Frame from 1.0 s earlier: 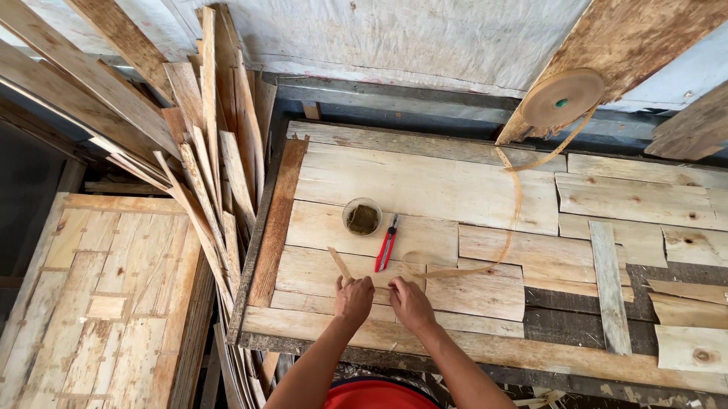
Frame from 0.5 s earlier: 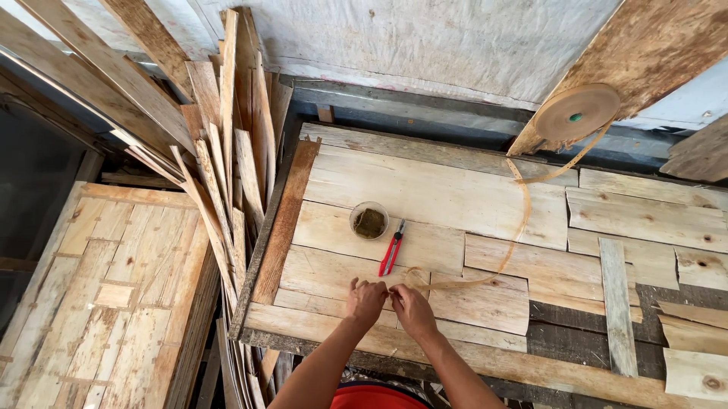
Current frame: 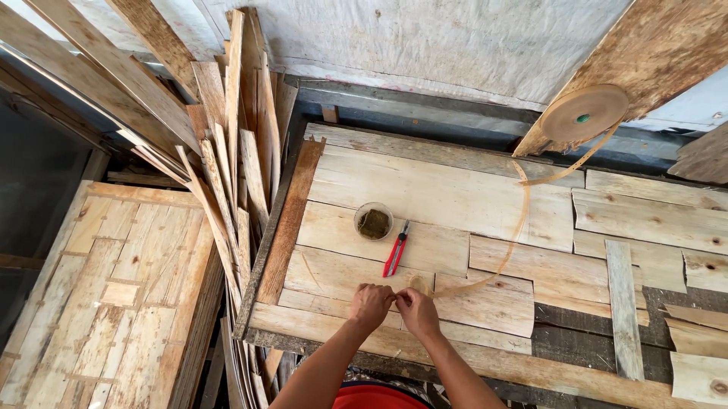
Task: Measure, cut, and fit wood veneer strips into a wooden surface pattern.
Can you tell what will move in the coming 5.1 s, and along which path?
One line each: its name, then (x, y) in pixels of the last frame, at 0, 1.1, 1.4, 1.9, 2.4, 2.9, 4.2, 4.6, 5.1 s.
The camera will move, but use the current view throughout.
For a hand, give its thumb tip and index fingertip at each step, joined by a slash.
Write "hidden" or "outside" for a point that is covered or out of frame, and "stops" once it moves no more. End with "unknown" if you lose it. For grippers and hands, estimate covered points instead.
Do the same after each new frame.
short strip of brown paper tape: (316, 277) (316, 280) (314, 275) (351, 269) (355, 263) (359, 261) (387, 220) (388, 216) (391, 221)
left hand: (392, 296)/(390, 299) (364, 275)/(363, 279) (352, 276)/(349, 282) (352, 268)/(352, 279) (346, 267)/(349, 274) (349, 262)/(353, 271) (361, 238)/(355, 252) (369, 233)/(358, 245) (372, 238)/(361, 250)
right hand: (396, 298)/(397, 296) (380, 275)/(380, 263) (366, 273)/(362, 274) (357, 271)/(356, 273) (378, 256)/(377, 257) (367, 260)/(366, 263) (391, 221)/(399, 215) (369, 229)/(395, 227) (372, 233)/(401, 225)

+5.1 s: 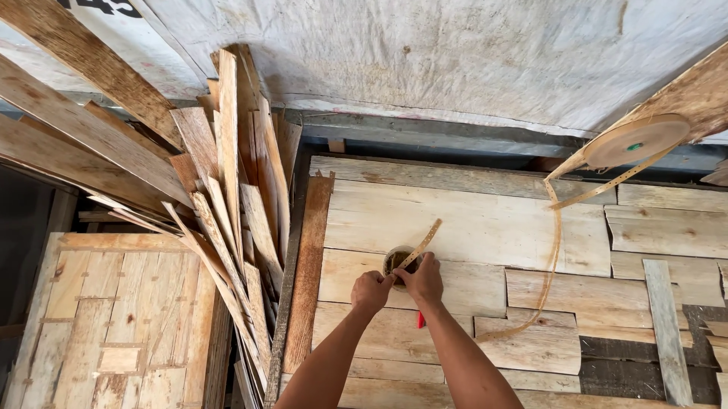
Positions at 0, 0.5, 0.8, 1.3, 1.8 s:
short strip of brown paper tape: (413, 254) (412, 260) (412, 264) (397, 282) (385, 299)
left hand: (394, 276)/(382, 289) (395, 283)/(383, 298) (388, 291)/(378, 307) (372, 311)/(363, 330) (358, 325)/(346, 344)
right hand: (394, 270)/(423, 257) (397, 269)/(423, 262) (400, 268)/(422, 260) (406, 263)/(426, 260) (415, 263)/(435, 263)

